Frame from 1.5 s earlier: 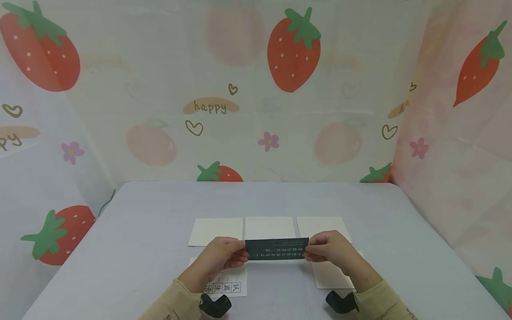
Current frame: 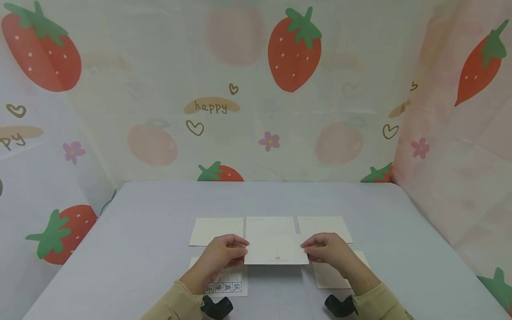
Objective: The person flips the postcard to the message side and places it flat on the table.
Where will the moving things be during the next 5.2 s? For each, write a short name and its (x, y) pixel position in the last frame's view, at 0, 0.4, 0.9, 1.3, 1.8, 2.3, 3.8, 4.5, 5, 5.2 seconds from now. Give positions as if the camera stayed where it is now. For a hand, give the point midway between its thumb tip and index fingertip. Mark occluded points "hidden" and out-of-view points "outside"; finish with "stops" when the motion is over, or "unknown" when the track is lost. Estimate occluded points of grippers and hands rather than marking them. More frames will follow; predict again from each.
postcard with dark green front and white back: (276, 250) (277, 249) (277, 249) (279, 256) (280, 263) (279, 266) (279, 270) (273, 280) stops
left hand: (246, 241) (245, 237) (246, 239) (247, 244) (247, 247) (247, 249) (246, 249) (241, 245) (230, 243) (226, 243)
right hand: (297, 243) (298, 242) (300, 241) (301, 245) (302, 248) (300, 251) (299, 254) (297, 246) (284, 242) (279, 241)

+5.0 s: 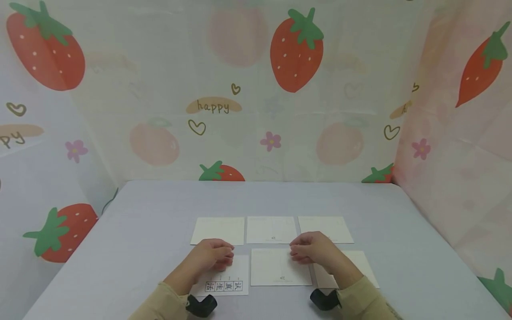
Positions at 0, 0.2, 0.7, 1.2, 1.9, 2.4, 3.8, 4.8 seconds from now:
left hand: (232, 243) (227, 242) (215, 242) (200, 243) (189, 246) stops
right hand: (286, 241) (280, 241) (264, 243) (254, 247) (246, 253) (245, 253) (246, 252) (246, 247)

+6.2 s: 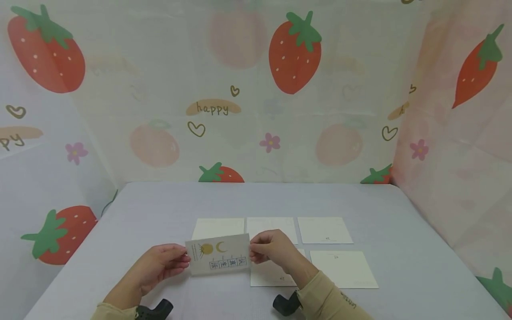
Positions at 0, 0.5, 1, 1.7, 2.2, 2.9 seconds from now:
right hand: (246, 241) (246, 244) (247, 244) (248, 241) (249, 240) (247, 252)

